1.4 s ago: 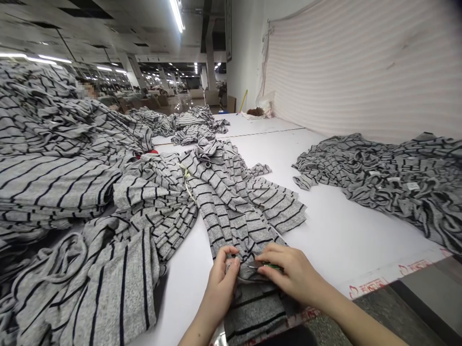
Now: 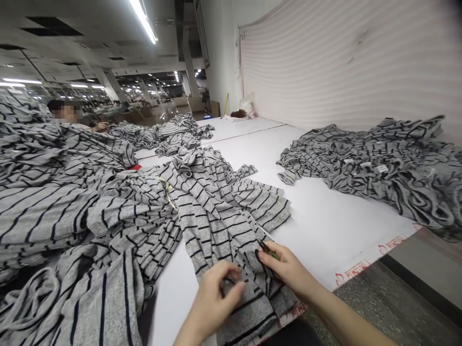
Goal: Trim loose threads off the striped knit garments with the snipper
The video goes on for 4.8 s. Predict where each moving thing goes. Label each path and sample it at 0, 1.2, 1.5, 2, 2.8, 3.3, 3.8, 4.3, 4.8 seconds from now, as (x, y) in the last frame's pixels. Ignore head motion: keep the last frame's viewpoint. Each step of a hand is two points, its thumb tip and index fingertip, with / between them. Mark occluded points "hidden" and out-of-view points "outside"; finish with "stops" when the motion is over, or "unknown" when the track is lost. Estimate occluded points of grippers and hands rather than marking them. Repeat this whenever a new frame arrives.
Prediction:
green thread snipper: (266, 250) (287, 252) (283, 270) (278, 268) (273, 268) (273, 265) (277, 260) (274, 259) (267, 277)
grey striped knit garment: hidden hidden hidden hidden hidden (249, 250) (233, 237) (232, 238) (228, 238)
left hand: (238, 278)/(236, 275) (234, 285)/(238, 287) (238, 282)/(244, 290) (244, 283)/(251, 285) (241, 261)/(239, 252) (216, 257)/(212, 255) (238, 279)/(243, 281) (234, 281)/(239, 280) (234, 282)/(236, 269)
right hand: (257, 254)/(261, 263) (276, 248)/(273, 252) (275, 274)/(266, 260) (275, 272)/(265, 268) (266, 267)/(259, 265) (274, 269)/(268, 272) (279, 263)/(268, 259) (269, 263)/(260, 258) (268, 279)/(254, 268)

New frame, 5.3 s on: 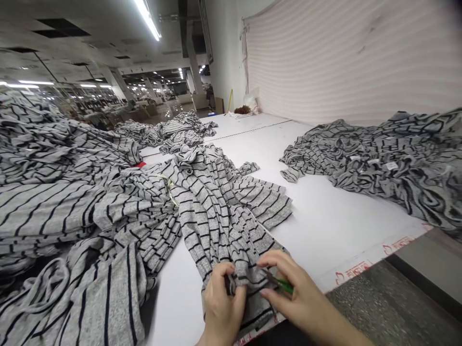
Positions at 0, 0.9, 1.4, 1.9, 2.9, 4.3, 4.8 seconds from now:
green thread snipper: (279, 282) (267, 261) (257, 267) (254, 267) (237, 341) (256, 313) (254, 317)
grey striped knit garment: (230, 237) (228, 234) (227, 233) (225, 234) (193, 230) hidden hidden
left hand: (232, 282)/(232, 275) (235, 278)/(237, 270) (229, 264)/(232, 255) (231, 265)/(234, 256) (181, 270)/(184, 263) (220, 329)/(225, 334) (222, 327)/(225, 334)
right hand: (265, 285)/(257, 268) (263, 267)/(257, 268) (254, 269)/(246, 268) (252, 270)/(245, 269) (248, 344)/(236, 333) (246, 316)/(238, 315) (244, 325)/(237, 318)

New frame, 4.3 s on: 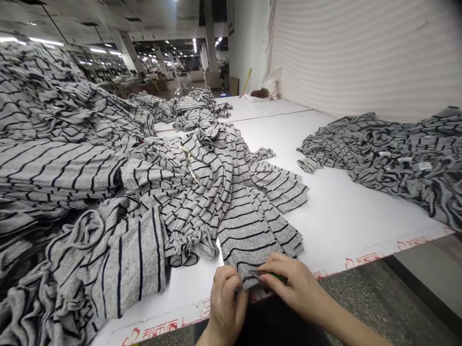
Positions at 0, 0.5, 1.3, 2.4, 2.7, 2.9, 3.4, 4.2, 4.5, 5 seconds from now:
green thread snipper: (271, 276) (270, 278) (276, 260) (269, 262) (266, 259) (275, 254) (261, 266) (259, 236) (267, 233) (262, 240)
grey striped knit garment: (244, 235) (244, 233) (245, 234) (245, 228) (245, 229) (244, 227) (221, 220) hidden hidden hidden
grey striped knit garment: hidden hidden hidden hidden hidden hidden (248, 238) (241, 224) (241, 213) (242, 214)
left hand: (237, 283)/(243, 287) (238, 282)/(242, 287) (235, 283)/(243, 289) (240, 252)/(237, 248) (242, 254)/(240, 250) (234, 252)/(229, 248) (204, 244)/(204, 244) (248, 254)/(242, 252) (232, 246)/(235, 242) (230, 247)/(237, 247)
right hand: (261, 276)/(253, 275) (261, 283)/(253, 276) (258, 263)/(263, 272) (265, 263)/(257, 259) (262, 259)/(256, 257) (264, 259)/(261, 257) (256, 272)/(253, 271) (252, 235)/(254, 242) (265, 234)/(258, 232) (254, 241)/(247, 238)

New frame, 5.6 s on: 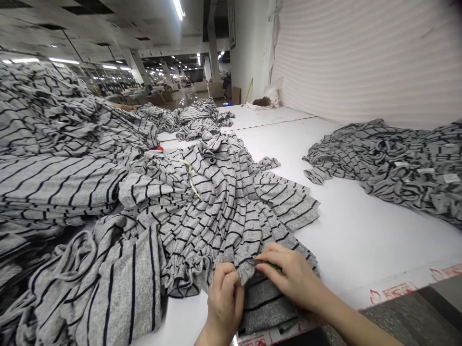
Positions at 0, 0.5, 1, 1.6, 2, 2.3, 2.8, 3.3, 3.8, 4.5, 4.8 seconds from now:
green thread snipper: (267, 264) (269, 265) (261, 265) (261, 266) (260, 255) (273, 289) (277, 268) (287, 288) (282, 269) (279, 279) (275, 282)
grey striped knit garment: (247, 236) (247, 235) (245, 234) (245, 235) (244, 233) (220, 230) hidden hidden hidden hidden hidden
grey striped knit garment: hidden hidden hidden hidden hidden (253, 262) (254, 250) (255, 249) (254, 242) stops
left hand: (232, 279)/(241, 285) (232, 280)/(240, 286) (231, 257)/(231, 245) (234, 257)/(232, 244) (234, 256)/(234, 247) (177, 232)/(174, 230) (244, 295)/(238, 289) (243, 296)/(253, 300) (248, 277)/(247, 266) (244, 269)/(244, 258) (245, 269)/(246, 258)
right hand: (260, 266)/(254, 266) (259, 271)/(254, 269) (258, 266)/(251, 261) (257, 266)/(251, 262) (249, 252)/(258, 261) (259, 298)/(262, 301) (264, 271)/(267, 277) (280, 290)/(270, 284) (278, 274)/(272, 274) (271, 279)/(262, 275) (270, 282)/(262, 276)

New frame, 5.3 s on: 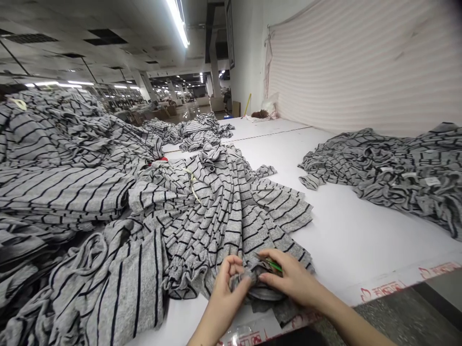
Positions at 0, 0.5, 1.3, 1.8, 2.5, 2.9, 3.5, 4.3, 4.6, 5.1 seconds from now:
green thread snipper: (271, 265) (270, 284) (281, 272) (286, 277) (275, 276) (273, 275) (280, 270) (289, 286) (293, 289) (303, 276)
grey striped knit garment: (250, 241) (248, 249) (225, 245) hidden hidden hidden hidden hidden hidden hidden
grey striped knit garment: hidden hidden (258, 253) (258, 245) (254, 241) (253, 242) (255, 243) (241, 244) (241, 240) hidden
grey striped knit garment: hidden hidden hidden hidden hidden hidden hidden (270, 253) (267, 249) (267, 242)
left hand: (246, 276)/(243, 268) (235, 286)/(242, 298) (252, 295)/(248, 282) (248, 281)/(255, 284) (247, 265)/(249, 260) (250, 264)/(252, 257) (251, 279)/(253, 283) (223, 242)/(215, 250) (242, 264)/(240, 272) (263, 286)/(272, 285)
right hand: (264, 274)/(259, 264) (263, 286)/(256, 279) (271, 269)/(273, 276) (281, 278)/(274, 274) (272, 276)/(265, 269) (266, 276)/(260, 271) (277, 271)/(274, 274) (293, 294)/(284, 292) (291, 294)/(287, 295) (301, 278)/(292, 273)

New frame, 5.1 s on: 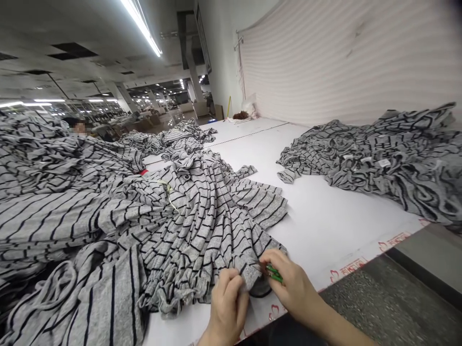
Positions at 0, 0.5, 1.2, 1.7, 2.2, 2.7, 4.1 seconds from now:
green thread snipper: (272, 272) (275, 280) (268, 270) (261, 268) (271, 264) (270, 257) (263, 253)
grey striped knit garment: (240, 244) (242, 245) (240, 241) (241, 240) (242, 242) (225, 247) (220, 234)
grey striped knit garment: hidden hidden hidden hidden hidden (250, 246) (243, 234)
left hand: (237, 288)/(244, 285) (233, 289)/(242, 297) (233, 263)/(233, 257) (235, 262)/(234, 256) (228, 255)/(226, 253) (226, 252)/(220, 253) (236, 252)/(236, 244)
right hand: (271, 274)/(262, 271) (265, 282)/(257, 276) (264, 274)/(255, 267) (260, 272)/(252, 268) (263, 266)/(257, 263) (264, 259)/(263, 263) (258, 257)/(252, 249)

